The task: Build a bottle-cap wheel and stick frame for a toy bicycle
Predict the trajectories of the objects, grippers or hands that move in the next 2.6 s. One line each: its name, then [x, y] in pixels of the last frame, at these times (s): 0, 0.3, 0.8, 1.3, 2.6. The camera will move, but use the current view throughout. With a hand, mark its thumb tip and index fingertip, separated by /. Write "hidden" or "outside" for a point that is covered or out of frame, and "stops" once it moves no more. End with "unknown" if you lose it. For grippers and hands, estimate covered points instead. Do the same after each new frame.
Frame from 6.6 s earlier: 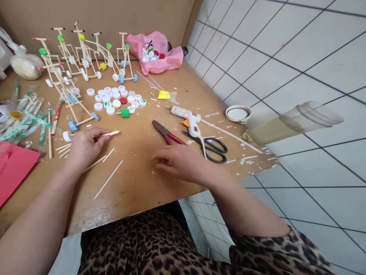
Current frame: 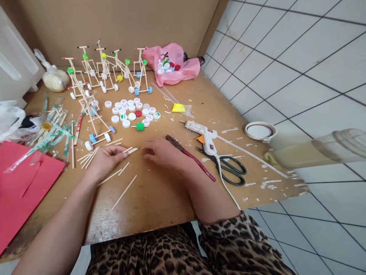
left hand: [134, 155]/[129, 152] [134, 152]/[128, 152] [132, 149]/[126, 148] [131, 148]/[125, 147] [129, 147]/[124, 147]
right hand: [146, 154]/[141, 154] [142, 156]/[142, 162] [184, 117]/[182, 104] [159, 145]/[147, 136] [153, 167]/[142, 158]

